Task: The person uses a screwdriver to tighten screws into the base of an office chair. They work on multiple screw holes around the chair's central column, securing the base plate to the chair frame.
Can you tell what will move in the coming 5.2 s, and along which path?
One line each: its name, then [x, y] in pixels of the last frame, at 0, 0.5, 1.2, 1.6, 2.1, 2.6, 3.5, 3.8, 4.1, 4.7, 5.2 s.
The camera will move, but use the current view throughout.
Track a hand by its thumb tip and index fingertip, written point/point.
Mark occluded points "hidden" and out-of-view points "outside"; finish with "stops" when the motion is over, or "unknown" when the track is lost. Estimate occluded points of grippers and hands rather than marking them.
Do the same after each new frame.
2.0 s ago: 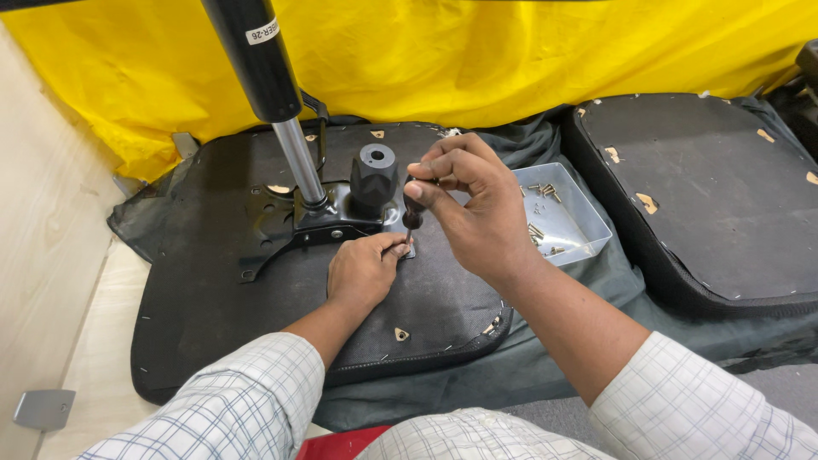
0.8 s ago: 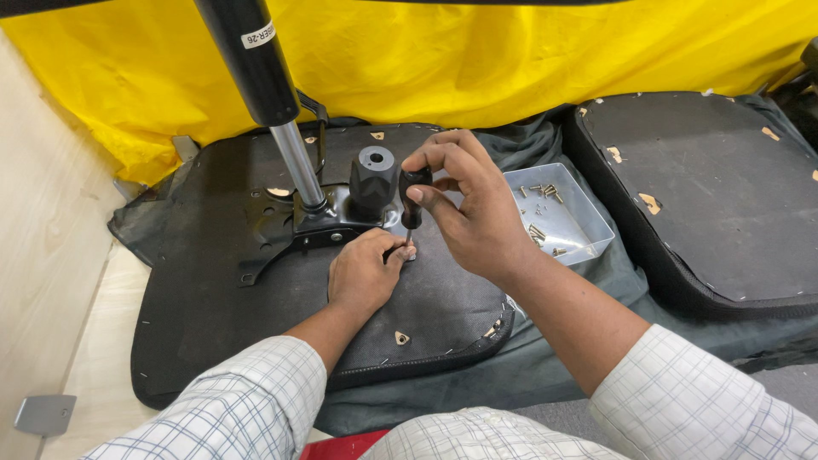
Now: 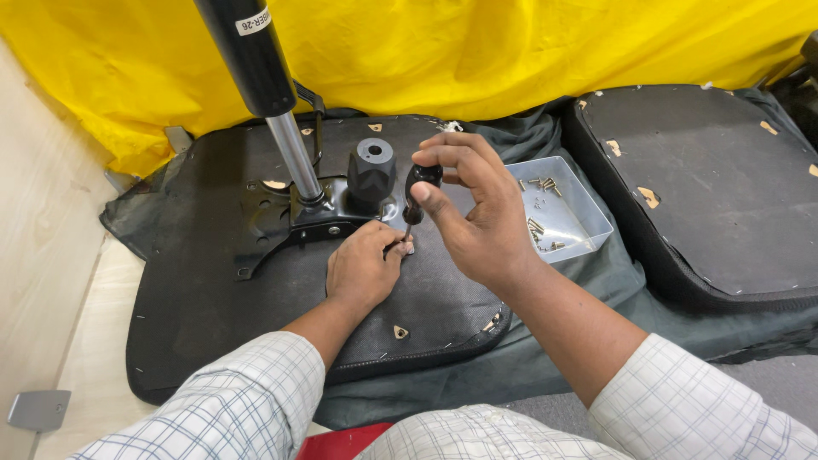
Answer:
left hand: [409, 245]/[407, 243] [410, 247]/[405, 245] [410, 249]/[403, 242] [411, 251]/[404, 244] [412, 251]/[404, 245] [412, 251]/[403, 245] [408, 247]/[405, 241] [408, 246]/[404, 245] [408, 244]/[405, 235] [405, 237]/[405, 220] [412, 232]/[408, 224]
right hand: [415, 189]/[418, 162] [421, 180]/[429, 158] [438, 170]/[437, 151] [433, 176]/[434, 153] [426, 181]/[425, 160] [431, 172]/[416, 152] [420, 169]/[424, 150] [411, 175]/[434, 160] [431, 167]/[429, 143] [445, 159]/[432, 139] [417, 168]/[431, 148]

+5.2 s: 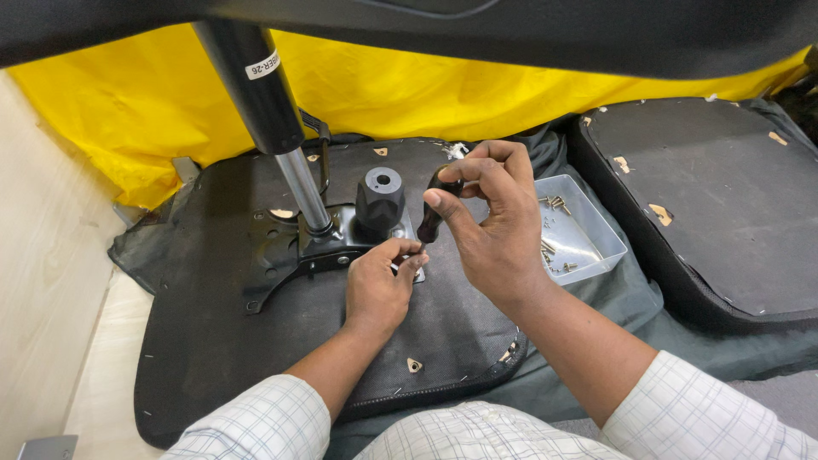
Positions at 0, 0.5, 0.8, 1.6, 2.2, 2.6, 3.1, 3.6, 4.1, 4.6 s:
black-handled screwdriver: [431, 221] [425, 217] [429, 206] [421, 210] [418, 210] [417, 215] [421, 215] [422, 220] [418, 230] [422, 232]
left hand: [425, 255]/[420, 247] [435, 246]/[433, 221] [432, 232]/[434, 212] [412, 227]/[422, 209] [429, 232]/[423, 212] [439, 241]/[404, 232] [428, 237]/[419, 209] [427, 242]/[422, 219] [432, 257]/[410, 230] [419, 283]/[410, 262]
right hand: [430, 196]/[444, 175] [426, 191]/[436, 164] [441, 178]/[439, 161] [440, 181]/[432, 165] [427, 186]/[416, 160] [431, 194]/[412, 168] [430, 190]/[412, 166] [425, 209]/[410, 179] [417, 213]/[418, 198] [417, 214]/[428, 196]

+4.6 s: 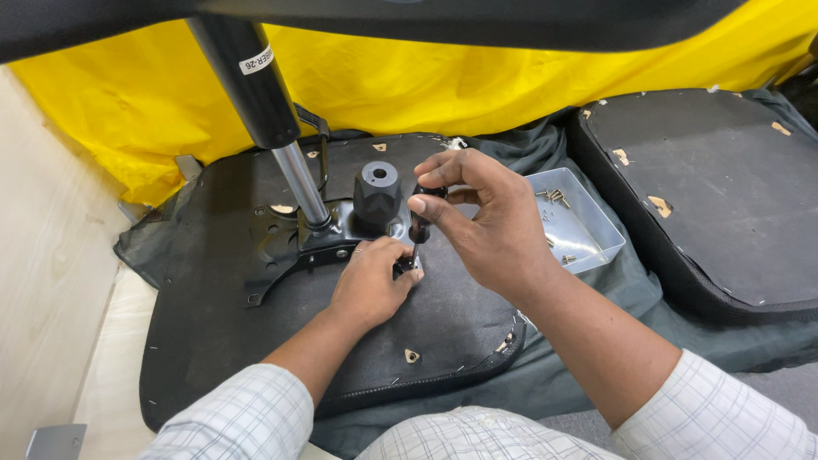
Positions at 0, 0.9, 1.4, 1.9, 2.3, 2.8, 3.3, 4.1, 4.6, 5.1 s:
black-handled screwdriver: [421, 222] [425, 212] [419, 216] [424, 213] [426, 217] [439, 212] [431, 212] [431, 218] [426, 212] [424, 214]
right hand: [415, 204]/[426, 186] [431, 189]/[433, 165] [427, 198]/[419, 185] [434, 191]/[434, 180] [424, 201]/[435, 184] [459, 193]/[451, 170] [453, 196]/[451, 177] [427, 198]/[444, 172] [432, 189]/[430, 172] [437, 192]/[437, 175]

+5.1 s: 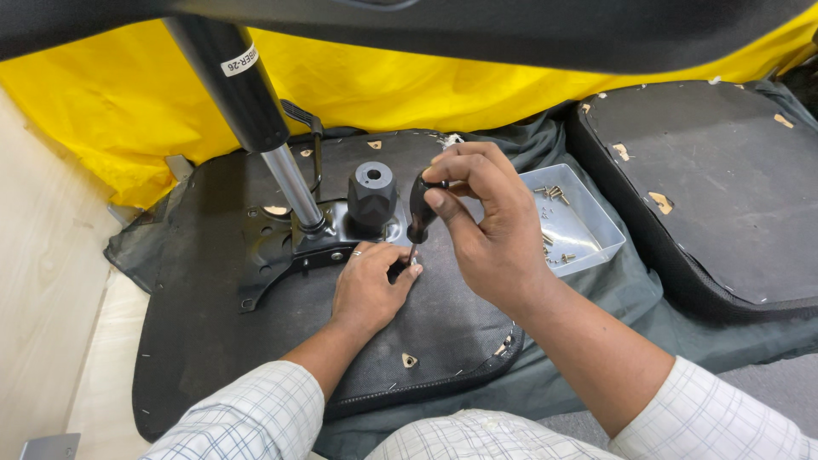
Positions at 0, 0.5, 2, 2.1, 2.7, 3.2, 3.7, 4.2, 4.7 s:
right hand: [432, 197]/[432, 180] [440, 188]/[437, 163] [425, 194]/[425, 170] [419, 206]/[429, 176] [429, 194]/[441, 168] [443, 197]/[444, 166] [442, 190]/[442, 161] [428, 191]/[434, 168] [419, 196]/[433, 173]

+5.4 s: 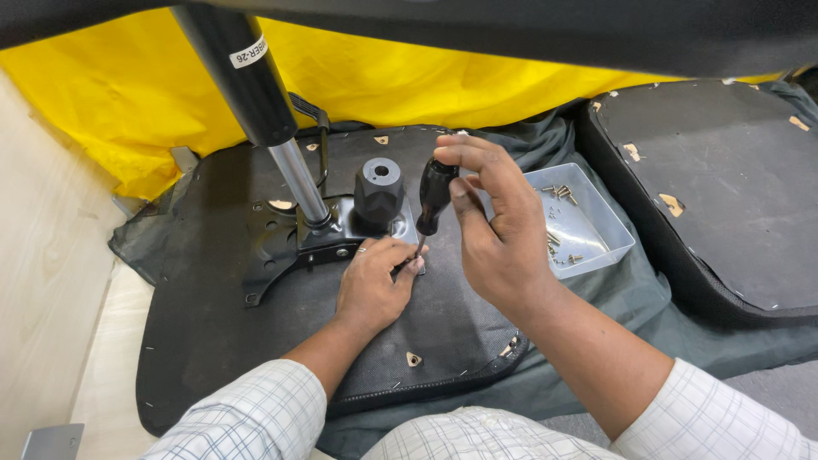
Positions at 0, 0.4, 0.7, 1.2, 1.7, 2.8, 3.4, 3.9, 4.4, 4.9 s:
black-handled screwdriver: [431, 208] [430, 208] [425, 214] [431, 206] [425, 217] [450, 227] [431, 208] [424, 222] stops
left hand: [421, 262]/[423, 252] [425, 261]/[420, 247] [420, 262]/[418, 257] [427, 255]/[428, 235] [429, 252]/[421, 240] [439, 250]/[428, 247] [419, 268]/[413, 257] [423, 272]/[415, 258] [424, 267]/[419, 262] [427, 272]/[421, 267]
right hand: [456, 190]/[441, 159] [440, 182]/[447, 155] [423, 189]/[440, 159] [452, 176]/[444, 147] [423, 197]/[436, 171] [432, 202]/[457, 157] [445, 194]/[436, 151] [418, 206]/[431, 175] [411, 203]/[429, 168] [407, 196]/[423, 172]

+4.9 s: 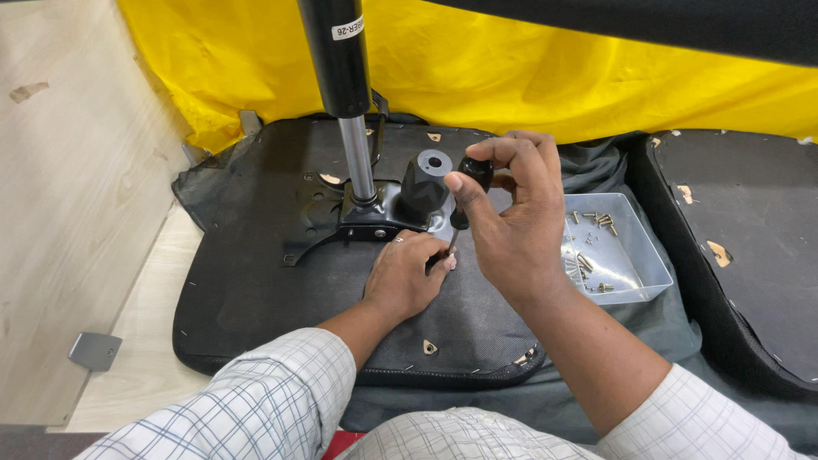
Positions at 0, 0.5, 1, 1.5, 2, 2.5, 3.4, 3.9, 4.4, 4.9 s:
black-handled screwdriver: [463, 208] [466, 204] [460, 203] [474, 202] [476, 198] [481, 198] [474, 198] [476, 202] [491, 193] [487, 194]
left hand: [454, 262]/[449, 256] [455, 264]/[448, 257] [455, 261]/[450, 257] [458, 261]/[450, 249] [455, 263]/[449, 250] [452, 269]/[450, 237] [452, 269]/[451, 236] [452, 262]/[448, 249] [449, 260]/[447, 242] [452, 259]/[447, 242]
right hand: [455, 180]/[475, 159] [465, 167]/[484, 154] [450, 168]/[488, 149] [466, 163]/[489, 150] [476, 166]/[488, 151] [499, 162]/[509, 133] [484, 179]/[488, 143] [480, 178]/[496, 146] [510, 162]/[525, 125] [509, 159]/[519, 129]

